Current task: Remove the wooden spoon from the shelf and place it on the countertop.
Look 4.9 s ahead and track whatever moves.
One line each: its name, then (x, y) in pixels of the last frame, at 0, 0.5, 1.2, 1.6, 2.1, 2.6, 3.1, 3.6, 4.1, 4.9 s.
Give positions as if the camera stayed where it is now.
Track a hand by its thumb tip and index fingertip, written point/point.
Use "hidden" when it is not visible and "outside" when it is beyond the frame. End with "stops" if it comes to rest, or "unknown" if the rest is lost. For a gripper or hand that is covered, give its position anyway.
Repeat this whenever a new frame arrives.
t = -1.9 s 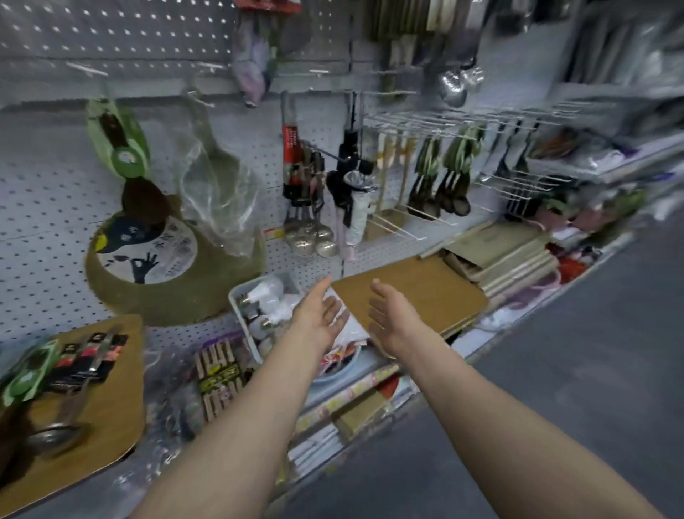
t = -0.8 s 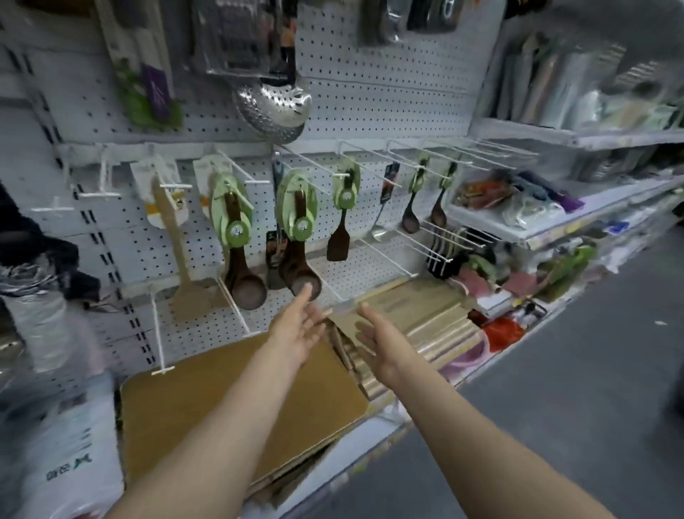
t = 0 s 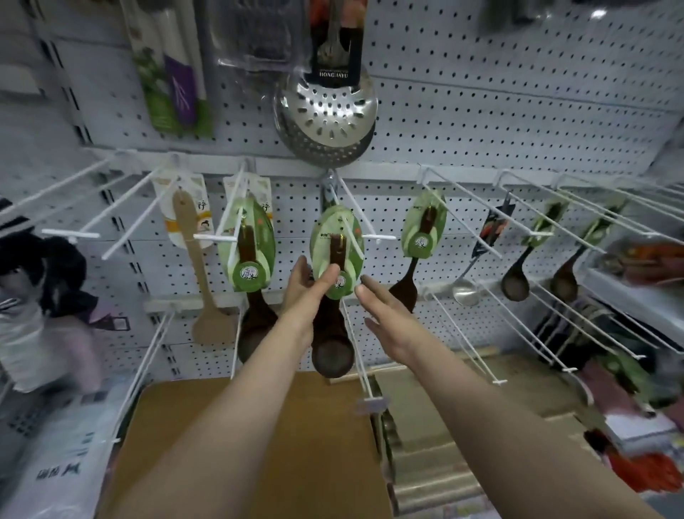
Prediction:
dark wooden spoons with green cards: (335, 296) (336, 301) (336, 345) (331, 418) outside outside outside outside outside outside
left hand: (344, 264)/(315, 255) (349, 272)/(330, 261) (358, 310)/(341, 289) (362, 378)/(335, 345) (148, 518)/(163, 490) outside unknown
right hand: (354, 286)/(358, 275) (337, 305)/(333, 293) (336, 360)/(332, 335) (331, 449)/(324, 401) outside outside unknown

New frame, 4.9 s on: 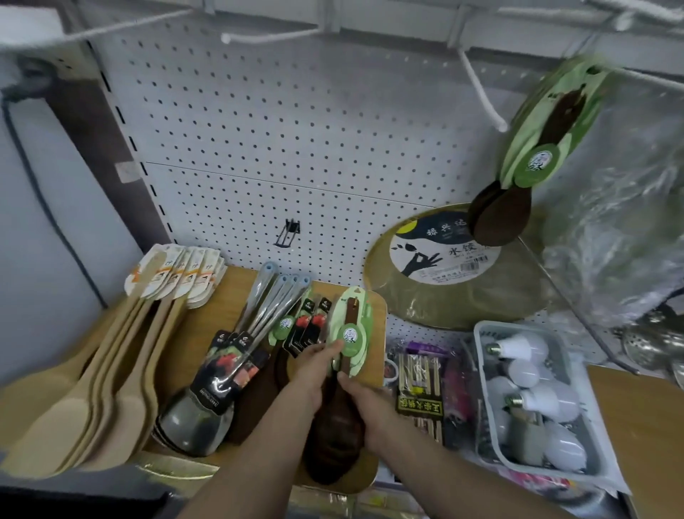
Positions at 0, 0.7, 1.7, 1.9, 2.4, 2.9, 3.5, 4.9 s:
dark wooden spoons with green cards: (342, 380) (336, 361) (338, 360) (317, 352) stops
left hand: (349, 343)/(338, 349) (328, 335)/(324, 335) (356, 327)/(350, 327) (411, 344)/(402, 346) outside outside outside outside
right hand: (332, 383)/(335, 385) (332, 347)/(329, 363) (379, 340)/(375, 348) (439, 357)/(429, 365) outside outside outside outside

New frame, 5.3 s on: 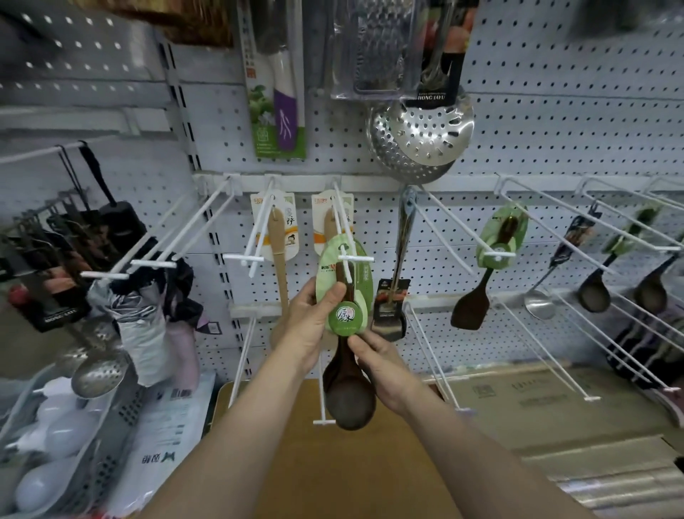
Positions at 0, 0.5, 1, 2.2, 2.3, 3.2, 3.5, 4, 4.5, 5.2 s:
dark wooden spoons with green cards: (345, 333) (363, 431) outside outside outside outside outside outside outside outside
left hand: (346, 290)/(344, 278) (381, 376)/(360, 355) outside outside outside outside outside outside outside outside
right hand: (345, 342)/(338, 330) (361, 444)/(354, 428) outside outside outside outside outside outside outside outside

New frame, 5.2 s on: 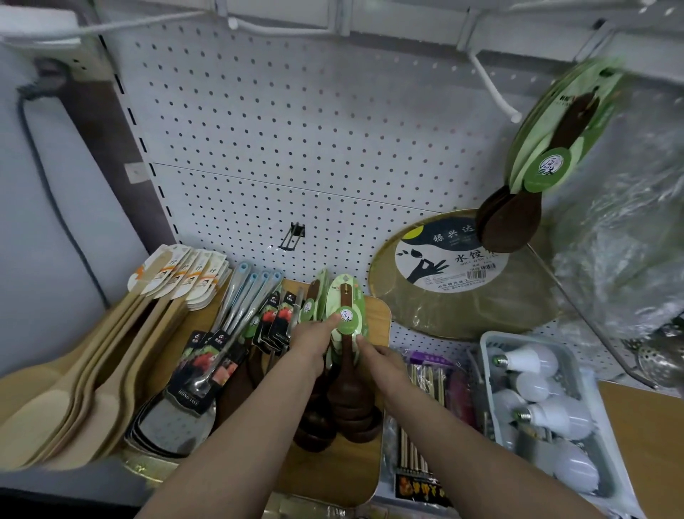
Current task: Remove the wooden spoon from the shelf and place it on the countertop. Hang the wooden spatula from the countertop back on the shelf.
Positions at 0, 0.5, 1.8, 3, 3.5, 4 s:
light wooden spatula with white card: (85, 358) (85, 358) (85, 358) (85, 354) (108, 348) outside
left hand: (340, 315)/(331, 323) (279, 271)/(276, 287) (101, 310)/(99, 322) (137, 306)/(135, 301) (152, 289)/(154, 286) (326, 385)/(312, 402)
right hand: (359, 335)/(357, 347) (311, 271)/(313, 285) (128, 324)/(149, 323) (100, 323)/(93, 339) (113, 337)/(105, 337) outside

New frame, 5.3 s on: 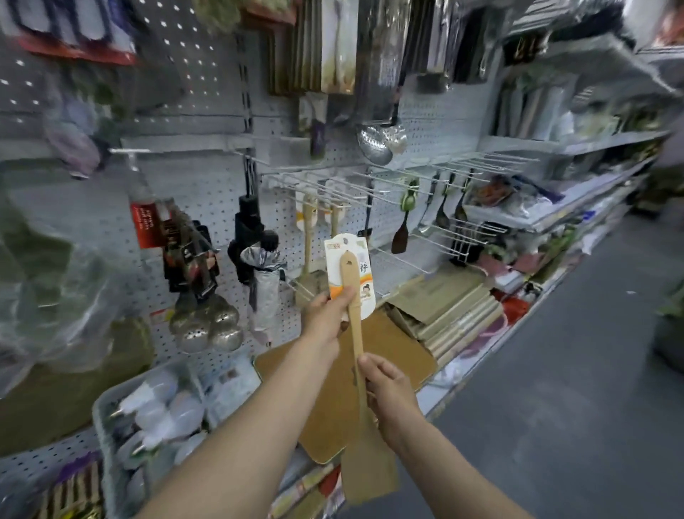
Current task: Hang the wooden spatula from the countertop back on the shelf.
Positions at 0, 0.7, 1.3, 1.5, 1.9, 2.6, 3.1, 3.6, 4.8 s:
light wooden spatula with white card: (359, 364) (392, 300) (365, 289) (361, 289) (351, 287) (324, 272) (310, 250) stops
left hand: (353, 290)/(350, 289) (391, 244)/(387, 245) (375, 244)/(372, 247) (371, 244)/(368, 247) (360, 240)/(358, 241) (330, 224)/(330, 225) (342, 259)/(332, 265) (318, 345)/(302, 356) unknown
right hand: (357, 361)/(352, 362) (400, 295)/(396, 295) (378, 290)/(373, 289) (374, 291)/(369, 290) (363, 285)/(359, 286) (336, 266)/(331, 269) (351, 268)/(351, 270) (334, 331)/(321, 341) unknown

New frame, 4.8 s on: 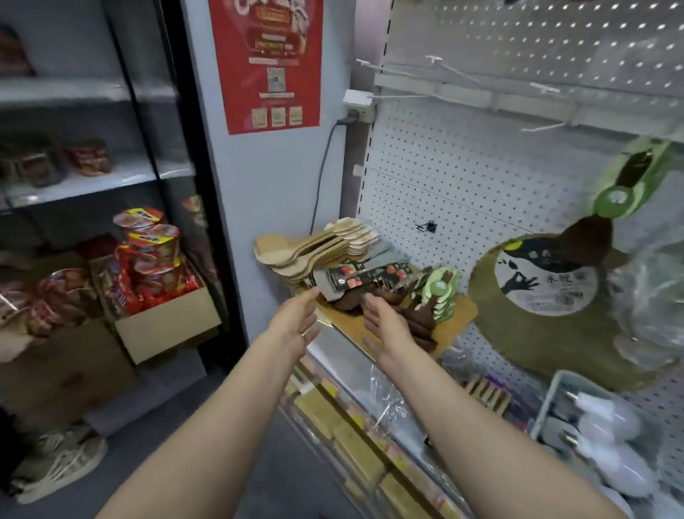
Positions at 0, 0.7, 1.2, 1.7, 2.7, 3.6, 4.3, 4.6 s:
light wooden spatula with white card: (308, 244) (308, 244) (309, 254) (308, 250) (356, 277) outside outside outside
left hand: (322, 288)/(317, 297) (313, 213)/(315, 220) (335, 230)/(334, 240) (333, 232)/(331, 232) (381, 230)/(378, 231) outside unknown
right hand: (362, 296)/(363, 302) (320, 226)/(317, 231) (318, 222)/(310, 224) (318, 217)/(310, 219) (352, 269)/(350, 269) outside outside outside

